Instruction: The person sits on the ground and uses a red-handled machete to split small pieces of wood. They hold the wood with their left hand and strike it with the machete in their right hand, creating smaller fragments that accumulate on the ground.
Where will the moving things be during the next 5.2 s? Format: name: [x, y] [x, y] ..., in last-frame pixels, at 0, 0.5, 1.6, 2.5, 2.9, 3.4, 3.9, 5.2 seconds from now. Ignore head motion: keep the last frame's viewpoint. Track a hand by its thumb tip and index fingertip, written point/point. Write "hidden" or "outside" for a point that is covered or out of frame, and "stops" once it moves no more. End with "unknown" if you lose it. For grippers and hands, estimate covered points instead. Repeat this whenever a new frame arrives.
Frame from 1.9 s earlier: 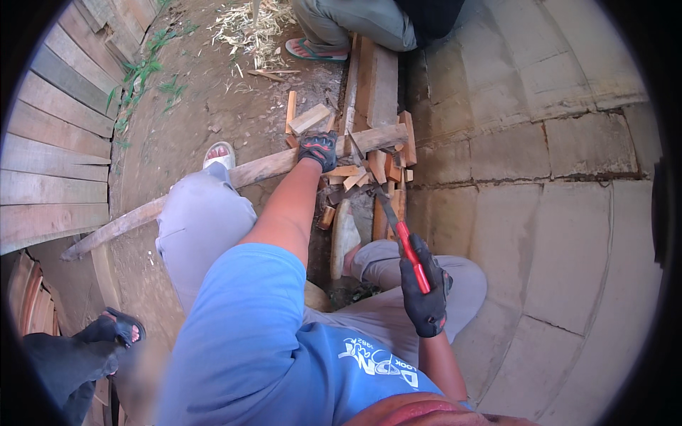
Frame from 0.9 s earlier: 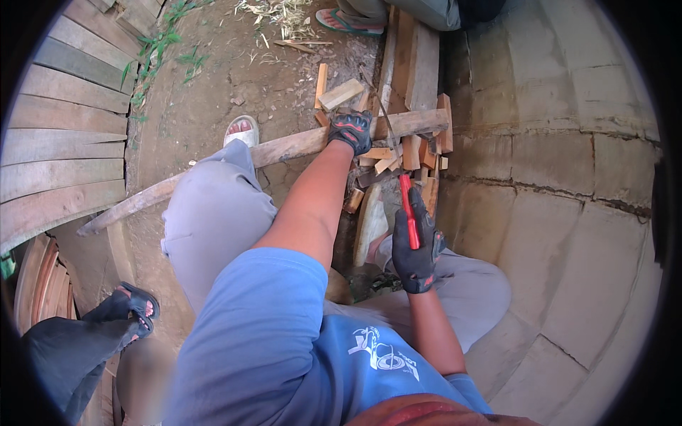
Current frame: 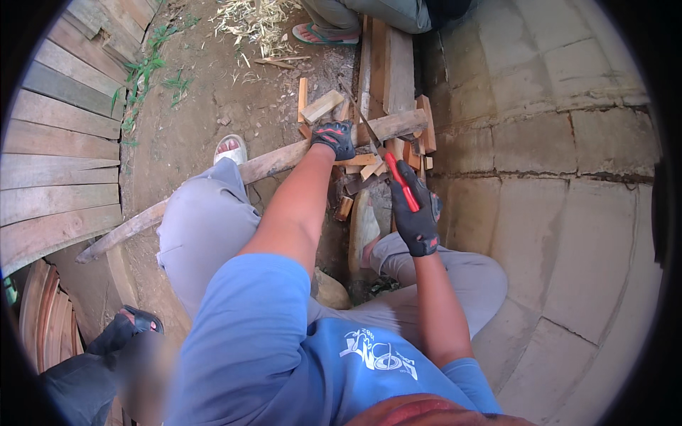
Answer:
red-handled saw-like blade (machete): [383, 151] [381, 132] [382, 146] [398, 205] [396, 169] [386, 125] [384, 141] [392, 163]
long narrow wooden plank: [262, 166] [252, 157] [255, 160] [284, 141] [265, 163] [263, 168] [265, 163] [269, 153]
left hand: [350, 146]/[345, 130] [344, 123]/[345, 117] [350, 126]/[347, 124] [336, 146]/[321, 145] [335, 146]/[326, 141] [338, 147]/[327, 143] [349, 140]/[340, 132] [351, 144]/[335, 115]
right hand: [396, 185]/[401, 167] [398, 170]/[404, 150] [392, 189]/[400, 166] [396, 251]/[408, 226] [403, 218]/[411, 193] [401, 149]/[406, 136] [389, 179]/[396, 158] [395, 202]/[403, 181]

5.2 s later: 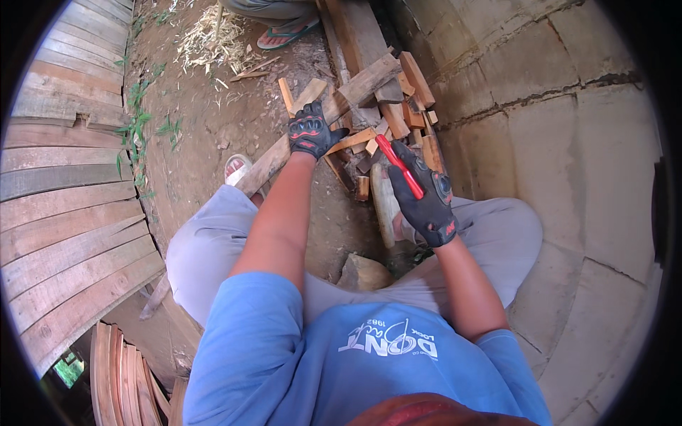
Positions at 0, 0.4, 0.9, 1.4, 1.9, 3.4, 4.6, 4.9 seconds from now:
red-handled saw-like blade (machete): [377, 134] [378, 139] [380, 140] [402, 170] [361, 151] [399, 145] [402, 143] [358, 114]
long narrow wooden plank: [269, 163] [270, 173] [272, 175] stops
left hand: [343, 125]/[317, 104] [342, 129]/[326, 114] [344, 132]/[329, 115] [345, 130]/[330, 117] [347, 132]/[332, 118] [341, 137]/[334, 123] [342, 121]/[335, 116] [343, 123]/[335, 116]
right hand: [394, 172]/[396, 147] [403, 182]/[401, 154] [407, 183]/[404, 157] [439, 229]/[438, 201] [379, 196]/[375, 168] [434, 185]/[433, 163] [446, 185]/[442, 158] [392, 143]/[387, 122]

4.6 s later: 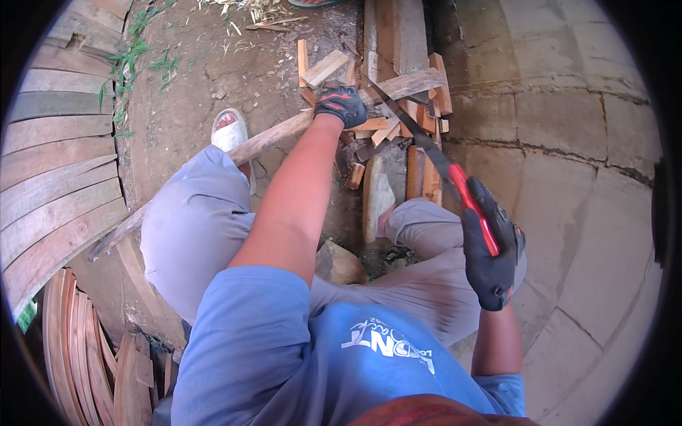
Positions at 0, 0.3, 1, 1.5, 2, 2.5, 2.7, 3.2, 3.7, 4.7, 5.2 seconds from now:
red-handled saw-like blade (machete): [435, 154] [394, 107] [384, 92] [387, 84] [390, 88] [390, 89] [390, 90] [435, 156] [448, 152] [375, 54] [373, 57]
long narrow wooden plank: [264, 141] [262, 142] [261, 140] [263, 137] [262, 133] [261, 134] [261, 134] [270, 127] [267, 136] [259, 142] [257, 141]
left hand: [358, 103]/[350, 95] [358, 105]/[350, 95] [355, 106]/[351, 90] [357, 104]/[348, 99] [355, 89]/[350, 88] [363, 98]/[349, 88] [366, 95]/[351, 89] [369, 102]/[352, 82] [371, 99]/[358, 89] [369, 93]/[362, 89] [368, 93]/[360, 86]
right hand: [466, 212]/[470, 184] [420, 149]/[420, 126] [409, 118]/[410, 102] [413, 110]/[413, 93] [407, 121]/[410, 99] [415, 124]/[417, 103] [416, 133]/[417, 112] [458, 210]/[461, 187] [486, 201]/[490, 176] [400, 68]/[403, 56] [401, 75]/[402, 61]

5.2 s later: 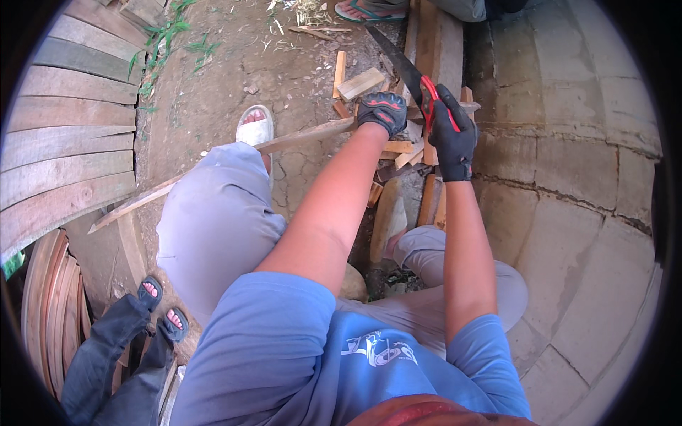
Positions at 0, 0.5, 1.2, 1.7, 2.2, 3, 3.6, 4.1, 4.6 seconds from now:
red-handled saw-like blade (machete): [415, 82] [441, 150] [478, 225] [454, 152] [465, 148] [473, 146] [471, 147] [530, 160] [525, 158]
long narrow wooden plank: [283, 143] [299, 131] [288, 146] [296, 144] [303, 134] [309, 136] [303, 138] [277, 136] [285, 129]
left hand: [401, 116]/[394, 107] [401, 126]/[385, 113] [384, 142]/[367, 127] [399, 144]/[382, 131] [417, 131]/[400, 111] [398, 128]/[393, 106] [385, 126]/[383, 112] [402, 125]/[387, 84] [386, 85]/[378, 71]
right hand: [439, 104]/[441, 91] [461, 184]/[460, 167] [489, 285]/[497, 262] [472, 193]/[476, 173] [466, 192]/[476, 167] [470, 187]/[480, 166] [467, 190]/[477, 168] [516, 193]/[530, 173] [511, 193]/[524, 167]

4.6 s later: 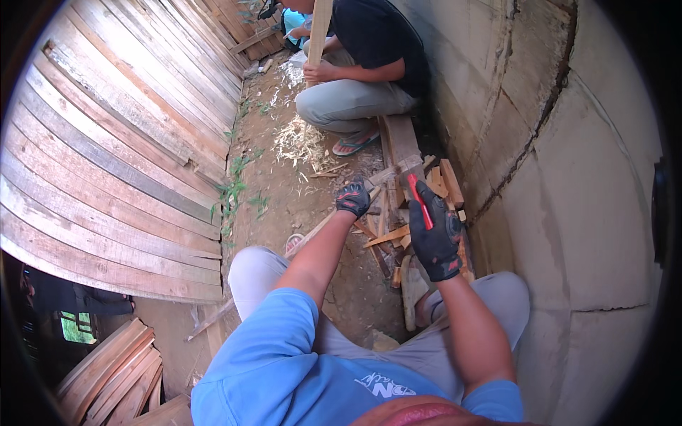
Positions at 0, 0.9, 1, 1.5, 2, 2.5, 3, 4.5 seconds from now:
red-handled saw-like blade (machete): [410, 178] [402, 185] [398, 186] [394, 191] [396, 186] [435, 174] [436, 177] [428, 180]
long narrow wooden plank: [307, 239] [321, 249] [318, 250] [318, 252] [322, 248] [320, 257] stops
short wooden plank offcut: hidden hidden hidden hidden hidden [386, 195] [380, 213] [375, 217]
left hand: [366, 192]/[360, 185] [388, 221]/[376, 203] [385, 220]/[372, 200] [367, 228]/[360, 216] [359, 226]/[355, 216] [366, 230]/[363, 221] [378, 235]/[377, 219] [360, 235]/[360, 214]
right hand: [416, 206]/[421, 184] [408, 210]/[411, 193] [405, 212]/[407, 195] [401, 215]/[404, 199] [410, 207]/[413, 191] [449, 186]/[454, 172] [451, 188]/[454, 173] [439, 188]/[440, 177]

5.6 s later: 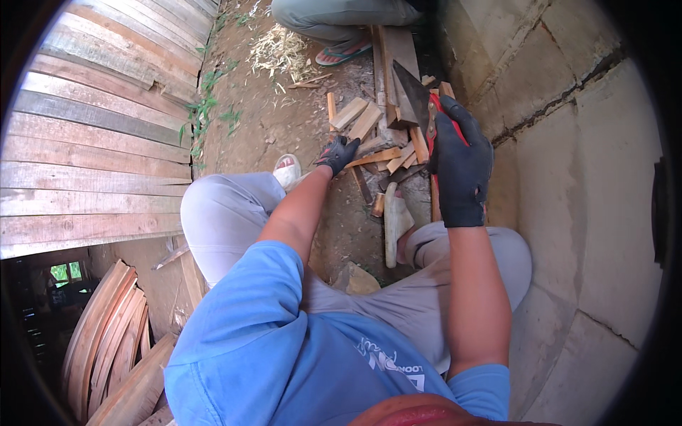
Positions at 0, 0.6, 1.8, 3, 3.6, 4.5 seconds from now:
red-handled saw-like blade (machete): [424, 104] [406, 113] [400, 140] [405, 93] [447, 83] [428, 84]
short wooden plank offcut: [362, 124] [367, 118] [305, 91] hidden hidden hidden
left hand: [358, 144]/[345, 143] [366, 129]/[358, 117] [296, 115]/[288, 108] [328, 131]/[321, 117] [334, 138]/[326, 122] [321, 143]/[312, 131]
right hand: [444, 116]/[445, 105] [426, 127]/[425, 117] [430, 148]/[424, 127] [434, 85]/[429, 77] [473, 80]/[471, 67] [453, 83]/[454, 71]

